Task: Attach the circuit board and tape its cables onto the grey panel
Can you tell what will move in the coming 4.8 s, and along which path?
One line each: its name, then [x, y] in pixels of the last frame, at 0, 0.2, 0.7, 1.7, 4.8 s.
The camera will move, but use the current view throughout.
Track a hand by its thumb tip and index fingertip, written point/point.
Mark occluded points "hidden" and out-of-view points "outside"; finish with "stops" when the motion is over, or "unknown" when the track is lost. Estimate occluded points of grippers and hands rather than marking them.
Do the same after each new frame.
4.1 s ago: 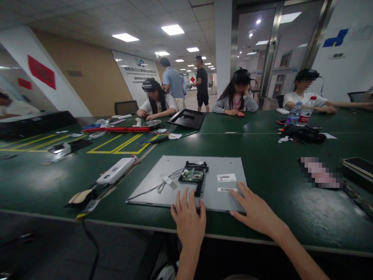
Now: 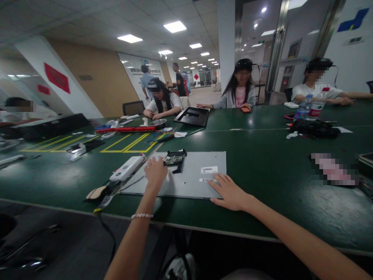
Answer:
long white tape strip: [165, 157] [168, 151] [173, 142] [177, 147] [177, 147]
left hand: [165, 165]/[162, 160] [153, 168]/[155, 169] [171, 148]/[174, 148] [165, 156]/[159, 159] unknown

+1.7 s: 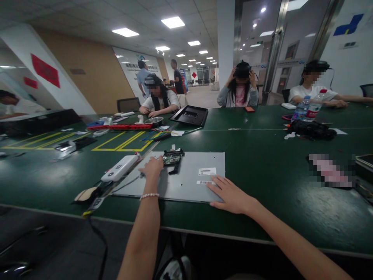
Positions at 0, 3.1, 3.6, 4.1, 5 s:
grey metal panel: [177, 176] hidden [217, 179] [223, 179] [239, 182]

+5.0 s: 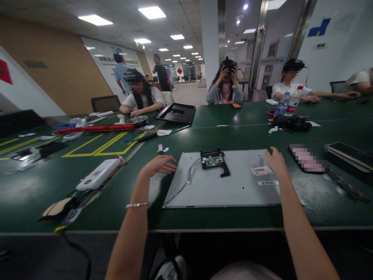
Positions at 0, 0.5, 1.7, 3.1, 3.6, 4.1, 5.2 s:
circuit board in black bracket with cables: [213, 161] [213, 161] [223, 163] [233, 171] [230, 171] stops
left hand: [175, 156]/[176, 161] [180, 158]/[180, 162] [217, 172]/[215, 150] [223, 183]/[222, 156] [220, 184]/[219, 155] [219, 185]/[218, 157] [163, 151]/[165, 152]
right hand: [267, 151]/[271, 147] [263, 155]/[269, 148] [255, 158]/[261, 153] [242, 178]/[237, 155] [242, 180]/[239, 157] [239, 179]/[233, 155] [240, 178]/[235, 156]

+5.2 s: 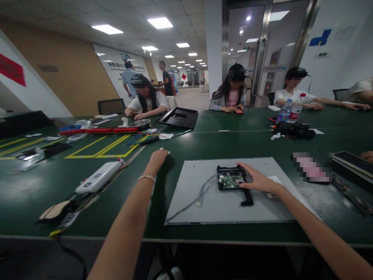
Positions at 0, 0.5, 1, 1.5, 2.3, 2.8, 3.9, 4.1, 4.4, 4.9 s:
short white tape strip: [168, 152] [168, 152] [168, 152] [169, 151] [169, 149] hidden [221, 164] stops
left hand: [164, 155]/[166, 156] [162, 158]/[163, 158] [158, 156]/[160, 158] [168, 156]/[169, 157] [167, 150]/[167, 150] [168, 151]/[168, 151] [224, 165]/[226, 166] stops

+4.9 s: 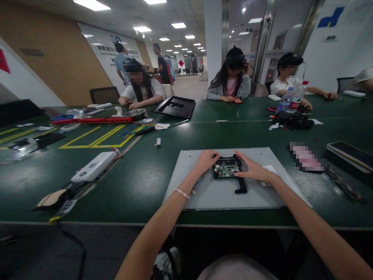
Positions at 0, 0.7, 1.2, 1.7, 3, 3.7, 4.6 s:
long white tape strip: [159, 142] [159, 142] [159, 142] [159, 142] [158, 141] hidden [200, 169]
left hand: [220, 156]/[221, 157] [219, 155]/[221, 156] [213, 149]/[216, 150] [173, 149]/[172, 142] [155, 147]/[156, 144] [182, 157]/[183, 159] [210, 182]/[205, 183]

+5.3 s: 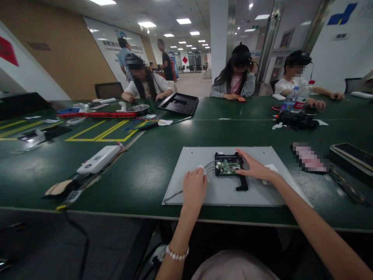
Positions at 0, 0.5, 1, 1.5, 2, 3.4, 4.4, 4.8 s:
grey metal panel: [232, 175] [232, 175] [232, 175] [232, 175] [232, 175] [221, 175] [202, 172] [197, 173]
long white tape strip: [203, 170] [204, 172] [204, 173] [203, 175] [203, 172] [168, 170] stops
left hand: [204, 176]/[206, 173] [204, 177]/[205, 169] [207, 179]/[204, 169] [206, 178]/[204, 169] [199, 174]/[199, 165] [238, 193]/[237, 177] [257, 199]/[250, 182] [261, 202]/[241, 180]
right hand: [238, 172]/[237, 149] [238, 172]/[237, 149] [239, 167]/[239, 147] [248, 158]/[248, 142] [263, 153]/[265, 141] [266, 157]/[262, 153] [253, 161]/[248, 156] [250, 165]/[245, 158]

